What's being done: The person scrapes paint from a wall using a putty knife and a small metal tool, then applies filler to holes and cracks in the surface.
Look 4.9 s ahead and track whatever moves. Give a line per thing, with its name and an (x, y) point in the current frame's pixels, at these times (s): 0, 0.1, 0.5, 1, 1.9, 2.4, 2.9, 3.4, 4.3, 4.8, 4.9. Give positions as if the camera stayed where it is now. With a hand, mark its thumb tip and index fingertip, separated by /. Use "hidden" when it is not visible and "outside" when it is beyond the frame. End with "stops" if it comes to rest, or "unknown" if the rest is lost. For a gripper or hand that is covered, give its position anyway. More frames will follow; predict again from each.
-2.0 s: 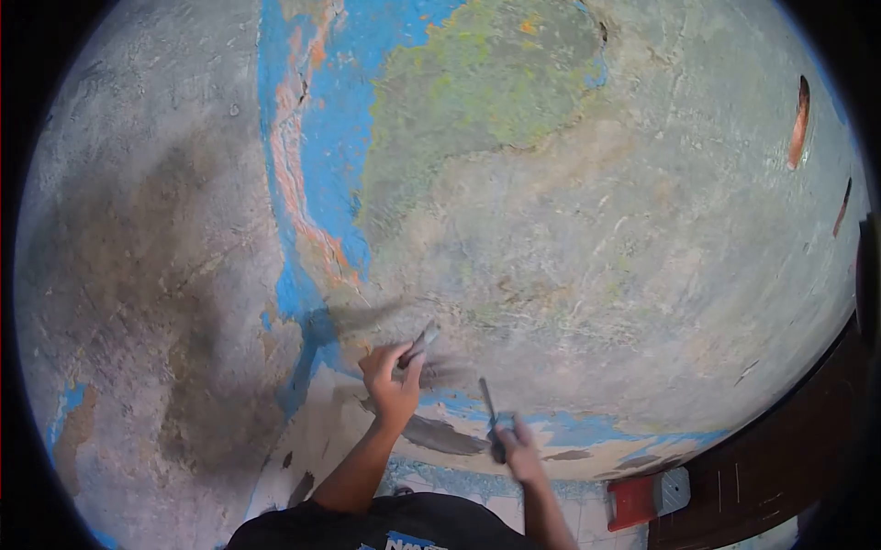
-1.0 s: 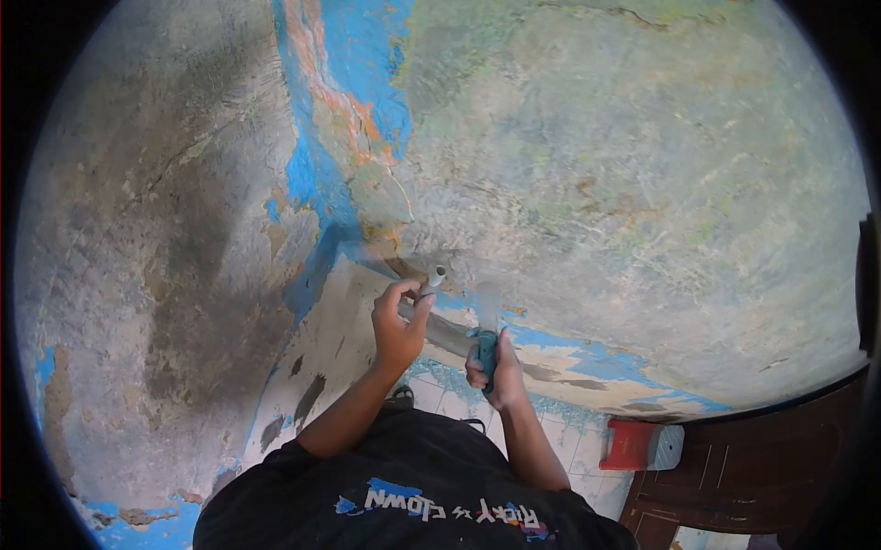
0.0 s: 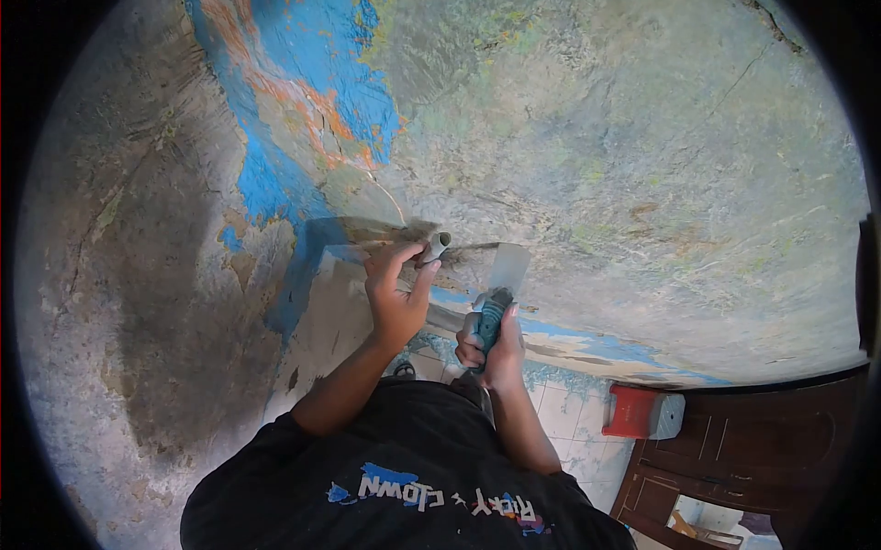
putty knife with teal handle: (497, 300) (499, 301) (500, 293) (499, 305) (501, 301) (503, 301) (503, 302) (506, 300) (511, 305) (513, 306) (516, 318)
right hand: (516, 304)/(472, 308) (522, 306)/(475, 309) (520, 297)/(474, 305) (520, 306)/(477, 308) (521, 301)/(480, 304) (521, 301)/(482, 306) (524, 300)/(484, 310) (525, 300)/(487, 304) (526, 298)/(494, 306) (531, 303)/(498, 313) (535, 312)/(502, 319)

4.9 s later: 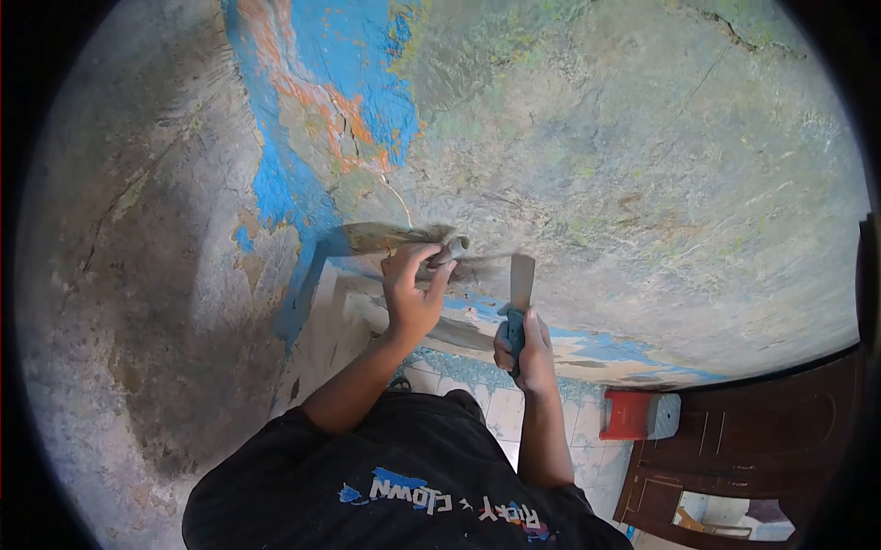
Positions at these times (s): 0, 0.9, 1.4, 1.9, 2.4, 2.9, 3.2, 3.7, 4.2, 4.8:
putty knife with teal handle: (518, 312) (569, 351) (577, 346) (579, 352) (580, 358) (579, 354) (564, 353) (550, 327) (536, 308) (532, 310)
rolled piece of sandpaper: (449, 252) (518, 254) (529, 262) (510, 244) (547, 274) (549, 271) (548, 270) (450, 253) (444, 254) (436, 252)
left hand: (448, 264)/(439, 249) (506, 264)/(518, 253) (517, 267)/(532, 259) (500, 257)/(523, 246) (527, 280)/(554, 271) (524, 276)/(548, 267) (528, 276)/(552, 265) (452, 264)/(444, 253) (444, 266)/(434, 254) (434, 263)/(425, 249)
right hand: (536, 305)/(505, 314) (579, 347)/(558, 356) (585, 343)/(567, 356) (585, 350)/(571, 360) (586, 355)/(570, 364) (587, 349)/(570, 359) (572, 349)/(556, 360) (562, 334)/(540, 331) (546, 316)/(528, 310) (543, 317)/(525, 316)

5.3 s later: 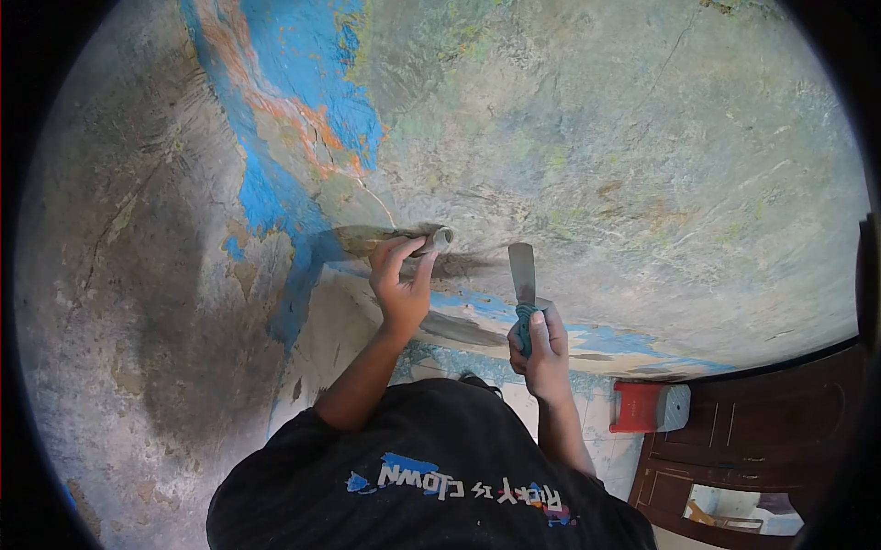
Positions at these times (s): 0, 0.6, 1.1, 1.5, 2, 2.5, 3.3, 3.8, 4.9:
putty knife with teal handle: (526, 308) (531, 303) (523, 298) (513, 296) (503, 291) (488, 289) (471, 287) (464, 287) (507, 331)
rolled piece of sandpaper: (435, 243) (437, 243) (427, 247) (425, 249) (429, 250) (418, 248) (400, 245) (406, 244) (427, 259)
left hand: (432, 254)/(423, 242) (433, 254)/(422, 241) (430, 259)/(418, 249) (424, 261)/(413, 251) (430, 261)/(416, 252) (420, 261)/(407, 251) (405, 259)/(391, 249) (413, 256)/(397, 248) (431, 271)/(417, 261)
right hand: (537, 311)/(520, 306) (541, 305)/(526, 307) (531, 301)/(518, 307) (522, 298)/(509, 299) (511, 297)/(500, 298) (495, 291)/(483, 293) (475, 290)/(468, 290) (469, 291)/(461, 294) (511, 337)/(505, 334)

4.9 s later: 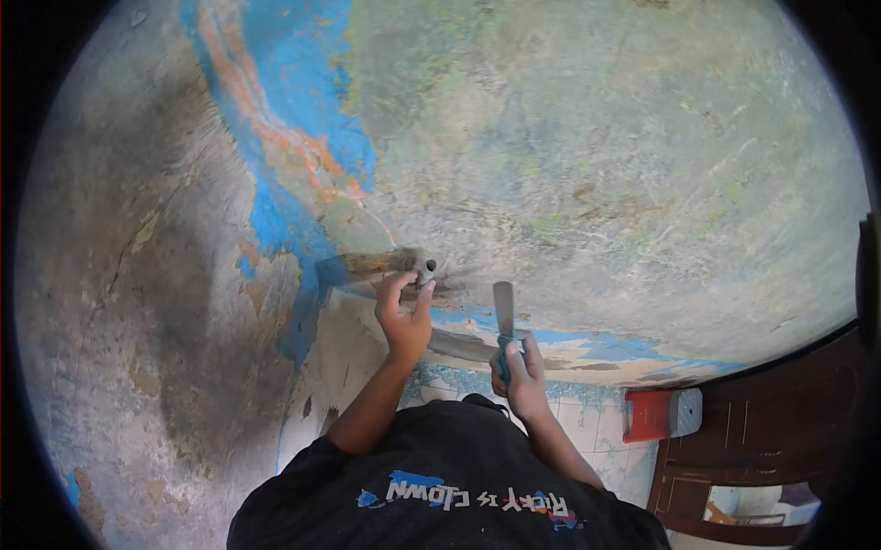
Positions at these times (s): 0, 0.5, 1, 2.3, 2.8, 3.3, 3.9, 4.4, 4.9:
putty knife with teal handle: (505, 338) (580, 318) (586, 310) (558, 297) (559, 296) (570, 308) (550, 288) stops
rolled piece of sandpaper: (425, 274) (481, 265) (506, 260) (492, 249) (487, 250) (464, 262) (447, 238) stops
left hand: (430, 284)/(416, 276) (477, 275)/(471, 262) (502, 271)/(498, 256) (492, 262)/(485, 252) (486, 262)/(479, 251) (463, 270)/(459, 259) (439, 245)/(432, 235) stops
right hand: (508, 343)/(503, 341) (586, 323)/(574, 322) (593, 320)/(581, 310) (565, 308)/(554, 303) (564, 306)/(551, 300) (578, 319)/(562, 310) (559, 306)/(542, 293) stops

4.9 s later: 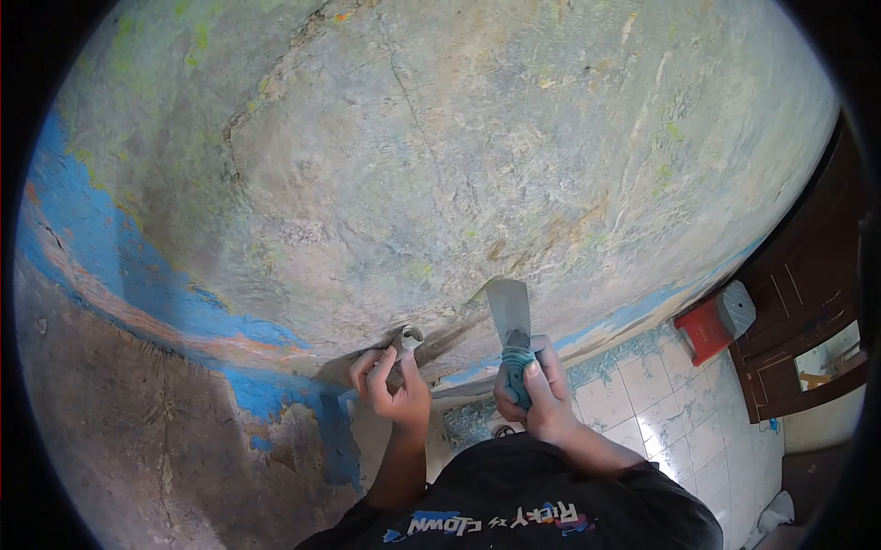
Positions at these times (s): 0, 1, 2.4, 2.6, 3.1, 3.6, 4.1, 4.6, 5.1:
putty knife with teal handle: (516, 349) (522, 346) (521, 340) (515, 338) (490, 336) (480, 336) (540, 343) (650, 313) (681, 295)
rolled piece of sandpaper: (407, 342) (406, 342) (406, 342) (409, 343) (408, 341) (410, 339) (395, 345) (557, 282) (595, 251)
left hand: (404, 349)/(392, 349) (403, 348)/(390, 350) (404, 349)/(392, 348) (407, 349)/(394, 350) (407, 351)/(394, 350) (404, 351)/(395, 350) (406, 351)/(388, 352) (542, 295)/(555, 283) (592, 271)/(607, 256)
right hand: (532, 363)/(511, 352) (533, 362)/(512, 351) (531, 353)/(512, 343) (530, 352)/(510, 340) (506, 356)/(482, 341) (492, 353)/(471, 332) (549, 359)/(535, 339) (658, 318)/(647, 312) (689, 300)/(677, 294)

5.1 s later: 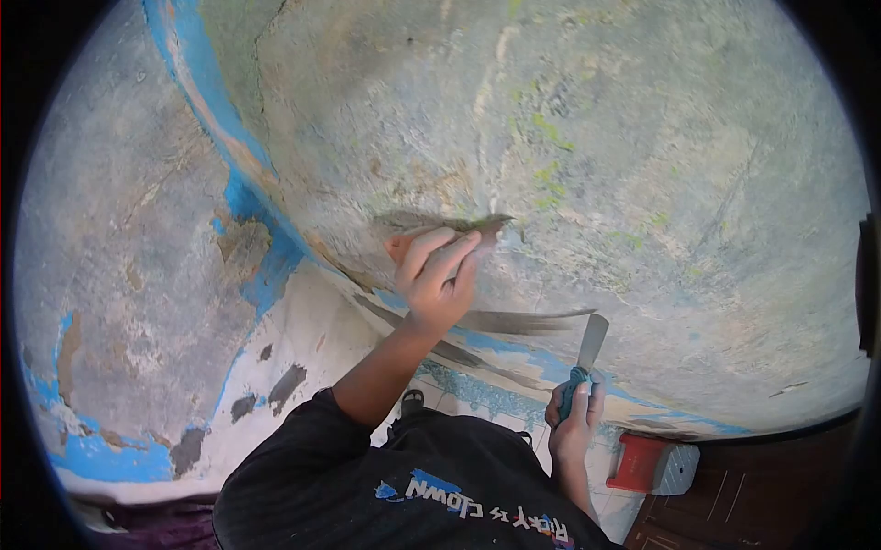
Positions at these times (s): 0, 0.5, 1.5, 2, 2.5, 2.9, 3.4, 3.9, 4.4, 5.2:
putty knife with teal handle: (581, 371) (600, 373) (564, 330) (550, 324) (542, 324) (525, 318) (477, 293) (466, 296) (441, 297) (473, 353)
rolled piece of sandpaper: (482, 235) (543, 282) (465, 293) (421, 257) (407, 248) (397, 246) (397, 243) (400, 247) (401, 245) (423, 291)
left hand: (474, 253)/(482, 242) (521, 288)/(533, 279) (467, 303)/(457, 289) (421, 271)/(410, 257) (406, 262)/(395, 248) (392, 258)/(382, 245) (395, 255)/(384, 242) (395, 256)/(383, 243) (399, 254)/(386, 244) (416, 300)/(415, 289)
right hand: (583, 382)/(581, 369) (603, 383)/(595, 374) (572, 342)/(562, 329) (558, 339)/(554, 322) (545, 337)/(540, 323) (527, 333)/(526, 319) (482, 306)/(479, 292) (468, 306)/(467, 295) (445, 306)/(445, 297) (472, 364)/(480, 357)

